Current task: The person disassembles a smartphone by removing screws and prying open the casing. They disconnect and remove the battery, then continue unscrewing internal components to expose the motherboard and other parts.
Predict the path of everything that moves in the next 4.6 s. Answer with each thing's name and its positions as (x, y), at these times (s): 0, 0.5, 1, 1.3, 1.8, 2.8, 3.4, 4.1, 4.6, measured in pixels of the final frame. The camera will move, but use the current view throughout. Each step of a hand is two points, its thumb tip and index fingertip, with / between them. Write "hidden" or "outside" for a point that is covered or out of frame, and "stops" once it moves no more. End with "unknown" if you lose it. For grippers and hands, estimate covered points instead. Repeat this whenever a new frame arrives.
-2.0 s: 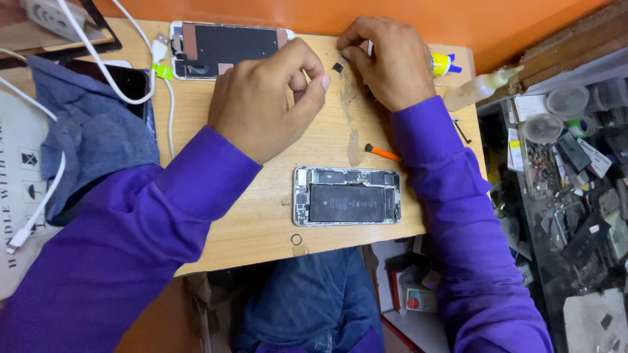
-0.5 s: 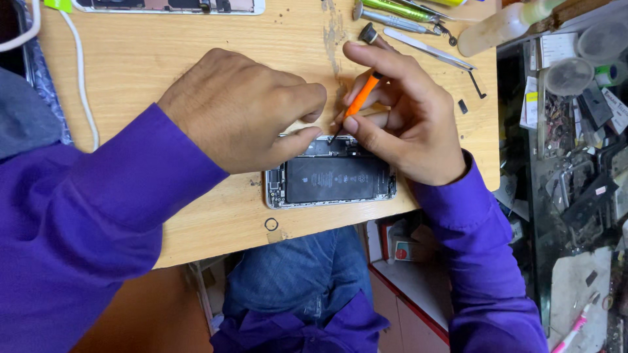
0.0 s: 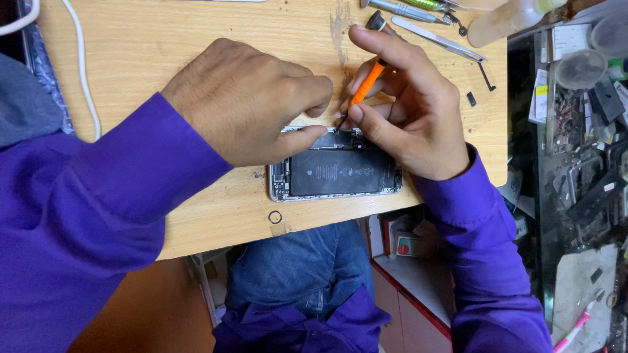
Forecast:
small orange screwdriver: (364, 87) (367, 95) (493, 49) (485, 82) (431, 57) stops
left hand: (318, 133)/(297, 112) (319, 136)/(298, 117) (314, 120)/(300, 119) (308, 111)/(295, 105) (305, 96)/(292, 90) (309, 123)/(276, 115) (336, 192)/(350, 151) (326, 215)/(345, 161) (322, 217)/(344, 169)
right hand: (352, 114)/(363, 42) (356, 116)/(361, 43) (467, 49)/(547, 15) (487, 93)/(518, 66) (452, 118)/(458, 107) (365, 218)/(397, 176) (445, 223)/(385, 181) (407, 220)/(380, 170) (406, 197)/(376, 166)

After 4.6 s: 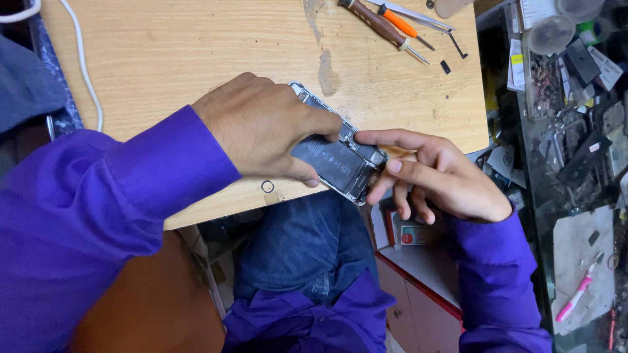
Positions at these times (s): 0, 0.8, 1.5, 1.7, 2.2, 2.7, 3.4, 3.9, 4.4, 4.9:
opened smartphone body with battery: (326, 149) (324, 150) (326, 150) (326, 151) (325, 147) (327, 146) (319, 147) (320, 147) (340, 131) (341, 130)
left hand: (313, 188)/(330, 140) (309, 184)/(341, 137) (312, 184)/(344, 138) (315, 182)/(351, 141) (311, 180)/(345, 129) (312, 178)/(340, 103) (253, 161)/(277, 82) (259, 162)/(279, 83) (274, 165)/(290, 103) (283, 172)/(299, 115)
right hand: (392, 162)/(362, 139) (408, 154)/(367, 133) (416, 152)/(367, 131) (414, 152)/(366, 133) (415, 156)/(369, 134) (394, 166)/(362, 137) (387, 161)/(361, 139) (402, 151)/(381, 120) (363, 168)/(380, 109) (369, 165)/(379, 106)

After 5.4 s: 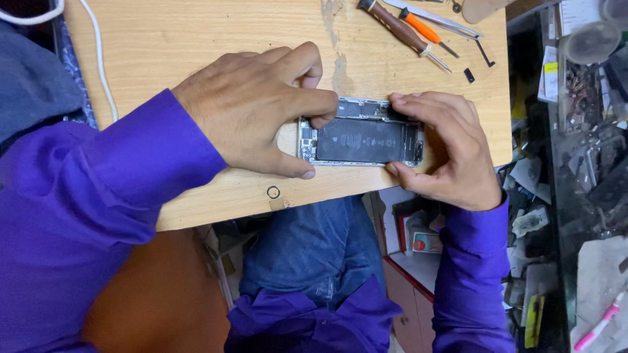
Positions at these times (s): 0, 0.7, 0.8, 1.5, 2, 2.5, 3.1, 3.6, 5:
opened smartphone body with battery: (360, 130) (366, 132) (366, 131) (367, 135) (355, 136) (354, 132) (336, 135) (336, 135) (351, 134)
small orange screwdriver: (426, 31) (426, 31) (426, 31) (426, 31) (412, 30) (398, 74) (345, 97) (346, 101) (333, 112)
left hand: (301, 177)/(314, 122) (320, 116)/(313, 91) (317, 121)/(312, 92) (312, 124)/(317, 93) (299, 125)/(309, 98) (298, 121)/(311, 91) (298, 117)/(307, 90) (300, 117)/(307, 90) (302, 122)/(305, 91)
right hand: (393, 166)/(400, 105) (393, 163)/(406, 102) (395, 163)/(408, 102) (447, 89)/(451, 77) (427, 36)/(426, 24) (402, 73)/(432, 41) (332, 106)/(349, 76) (329, 106)/(345, 78) (312, 109)/(331, 88)

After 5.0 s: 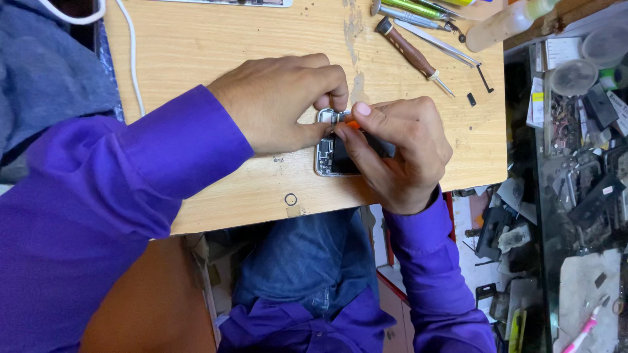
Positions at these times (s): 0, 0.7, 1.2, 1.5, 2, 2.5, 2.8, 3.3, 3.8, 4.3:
opened smartphone body with battery: (371, 146) (372, 150) (357, 150) (369, 144) (380, 145) (381, 149) (377, 147) (387, 147) (369, 148) (386, 149)
small orange screwdriver: (352, 125) (345, 132) (346, 129) (353, 125) (368, 121) (377, 124) (415, 112) (387, 113) (393, 111) (508, 108)
left hand: (326, 132)/(330, 104) (326, 131)/(333, 107) (325, 129)/(334, 100) (322, 131)/(334, 102) (326, 127)/(337, 98) (336, 130)/(342, 98) (336, 132)/(345, 104) (332, 129)/(345, 101) (334, 130)/(345, 104) (338, 135)/(347, 107)
right hand: (338, 121)/(365, 104) (341, 138)/(359, 123) (355, 133)/(345, 110) (340, 134)/(361, 100) (357, 132)/(369, 93) (361, 139)/(383, 97) (391, 115)/(436, 80) (368, 119)/(391, 85) (372, 118)/(399, 83) (483, 107)/(530, 90)

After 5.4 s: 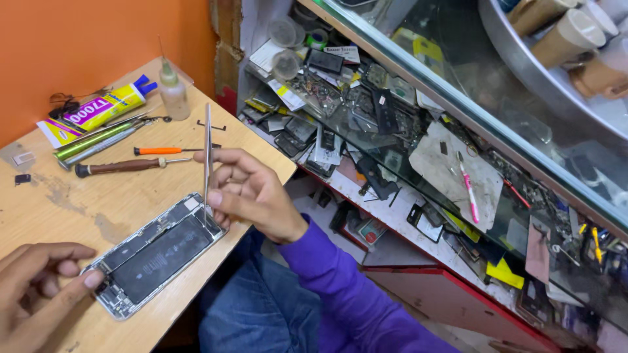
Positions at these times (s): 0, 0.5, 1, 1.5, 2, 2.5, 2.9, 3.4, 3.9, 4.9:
opened smartphone body with battery: (154, 255) (164, 238) (165, 235) (164, 235) (161, 237) (158, 235) (158, 235) (158, 235) (158, 235) (151, 238)
metal tweezers: (208, 162) (225, 250) (205, 262) (203, 261) (210, 204) (48, 157) (23, 178) (149, 108) (160, 128) (160, 128)
left hand: (112, 272)/(100, 244) (91, 258)/(81, 247) (90, 258)/(80, 248) (90, 256)/(80, 249) (88, 254)/(74, 248) outside outside (1, 231)/outside (70, 239)/(49, 236) (146, 299)/(100, 223)
right hand: (215, 193)/(204, 157) (178, 268)/(177, 251) (155, 273)/(160, 265) (152, 271)/(158, 265) (152, 224)/(167, 213) (13, 160)/(17, 157) (2, 174)/(9, 171) (150, 133)/(128, 116) (182, 176)/(171, 170) (178, 206)/(167, 205)

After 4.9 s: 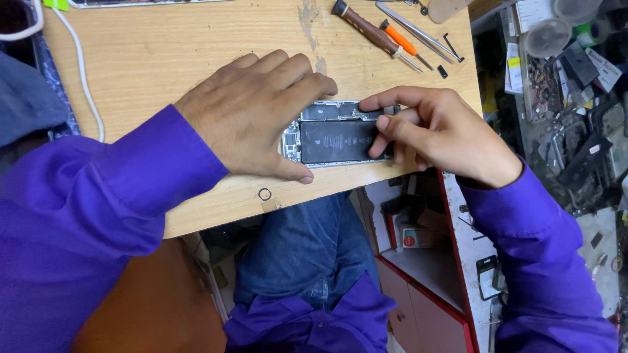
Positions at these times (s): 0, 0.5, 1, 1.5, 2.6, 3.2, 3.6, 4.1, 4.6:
opened smartphone body with battery: (339, 133) (338, 135) (337, 136) (337, 141) (336, 150) stops
left hand: (303, 182)/(324, 89) (300, 184)/(318, 93) (315, 149)/(313, 98) (314, 152)/(311, 101) (317, 142)/(318, 112) (320, 138)/(305, 126) stops
right hand: (384, 125)/(364, 113) (377, 112)/(362, 110) (381, 107)/(361, 111) (383, 115)/(362, 113) (372, 109)/(360, 124) (368, 111)/(358, 126) (368, 108)/(357, 122) (369, 122)/(363, 123) (362, 136)/(363, 126)

